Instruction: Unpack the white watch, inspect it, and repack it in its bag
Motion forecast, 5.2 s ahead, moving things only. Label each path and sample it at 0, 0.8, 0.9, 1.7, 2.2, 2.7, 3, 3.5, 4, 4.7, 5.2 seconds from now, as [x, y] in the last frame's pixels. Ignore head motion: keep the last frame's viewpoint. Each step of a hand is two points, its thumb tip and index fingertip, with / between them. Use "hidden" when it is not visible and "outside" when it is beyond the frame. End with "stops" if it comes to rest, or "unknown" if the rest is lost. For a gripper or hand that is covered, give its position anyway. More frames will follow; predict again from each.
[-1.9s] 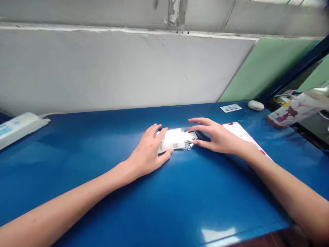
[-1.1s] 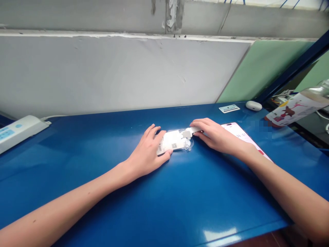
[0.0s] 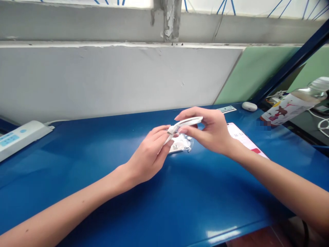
left hand: [170, 142]/[180, 141] [184, 145]/[192, 153] [183, 145]/[192, 153] [177, 142]/[189, 151] [179, 144]/[191, 151] [177, 142]/[189, 153] [178, 144]/[190, 153] [177, 141]/[189, 151] [181, 141]/[187, 146] [182, 144]/[189, 151] [183, 146]/[190, 151]
right hand: [176, 128]/[177, 124] [168, 112]/[160, 128] [166, 115]/[156, 127] [170, 112]/[157, 122] [168, 116]/[154, 126] [168, 116]/[154, 126] [170, 114]/[154, 124] [172, 117]/[155, 122] [170, 110]/[168, 117] [166, 121]/[156, 121] [166, 121]/[156, 122]

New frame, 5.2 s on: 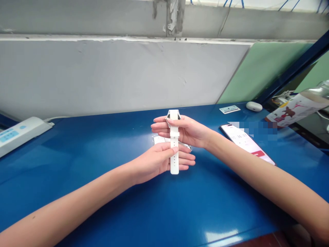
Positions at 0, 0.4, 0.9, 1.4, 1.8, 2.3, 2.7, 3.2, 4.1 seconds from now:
white wristwatch: [174, 126] [173, 127] [179, 116] [170, 122] [169, 126] [169, 125] [174, 129] stops
left hand: [183, 146]/[191, 152] [184, 149]/[194, 155] [188, 151]/[185, 134] [179, 137]/[182, 136] [184, 139]/[188, 147] [181, 137]/[183, 147] [186, 144]/[189, 151] [182, 141]/[189, 150] [180, 137]/[188, 148]
right hand: [166, 120]/[156, 121] [166, 124]/[157, 121] [180, 102]/[171, 103] [170, 109]/[167, 116] [165, 115]/[161, 121] [167, 115]/[160, 116] [170, 105]/[155, 117] [172, 104]/[157, 117] [175, 99]/[159, 116]

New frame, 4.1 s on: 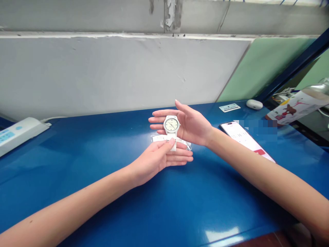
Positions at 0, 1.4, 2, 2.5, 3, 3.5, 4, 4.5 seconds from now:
white wristwatch: [172, 127] [178, 132] [193, 132] [189, 137] [188, 138] [188, 137] [185, 139] hidden
left hand: [179, 137]/[187, 148] [173, 146]/[171, 127] [173, 151]/[173, 136] stops
right hand: [173, 98]/[157, 115] [183, 131]/[185, 129] [197, 129]/[194, 127] [190, 137]/[186, 137] [190, 137]/[188, 135] [197, 137]/[190, 131] [190, 144]/[182, 136] [187, 145]/[183, 136]

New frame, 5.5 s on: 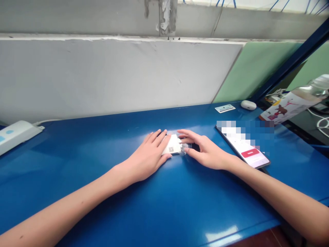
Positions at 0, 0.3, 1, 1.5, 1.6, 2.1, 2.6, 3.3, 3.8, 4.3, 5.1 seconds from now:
right hand: [186, 149]/[176, 132] [192, 135]/[187, 129] [184, 147]/[179, 141] [182, 151]/[176, 147] [183, 149]/[176, 147] [183, 149]/[176, 150] [182, 153]/[174, 150] [184, 153]/[176, 155] [183, 154]/[177, 156] [178, 154]/[178, 159] [179, 152]/[177, 157]

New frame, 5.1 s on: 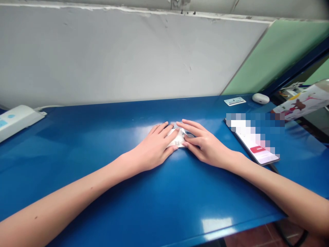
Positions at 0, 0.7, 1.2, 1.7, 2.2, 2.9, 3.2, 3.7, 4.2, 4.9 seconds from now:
white wristwatch: hidden hidden hidden [190, 132] [185, 138] [184, 140] [184, 140] [185, 138] stops
clear plastic bag with white card: [178, 138] [180, 136] [183, 136] [188, 135] [187, 144] [186, 145] [186, 144] [185, 142] [185, 142] [181, 138]
left hand: [176, 146]/[180, 132] [177, 146]/[180, 130] [176, 145]/[182, 128] [174, 145]/[174, 123] [181, 167]/[179, 124] [181, 165]/[181, 131] [180, 165]/[181, 131] [181, 163]/[176, 127] [180, 162]/[176, 128] [169, 141]/[171, 124]
right hand: [186, 144]/[183, 149] [196, 131]/[184, 125] [200, 127]/[192, 128] [199, 119]/[196, 124] [192, 129]/[190, 130] [190, 154]/[183, 129] [193, 156]/[183, 129] [198, 162]/[187, 125] [198, 161]/[188, 122] [196, 137]/[189, 123]

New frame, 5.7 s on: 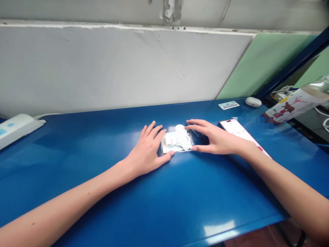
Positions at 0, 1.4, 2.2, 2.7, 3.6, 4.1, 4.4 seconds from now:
left hand: [173, 153]/[167, 132] [170, 146]/[169, 136] [173, 154]/[171, 135] stops
right hand: [193, 151]/[185, 129] [194, 138]/[186, 137] [192, 151]/[184, 131] [191, 154]/[183, 130] [193, 156]/[184, 129] [193, 155]/[184, 129] [185, 154]/[182, 133]

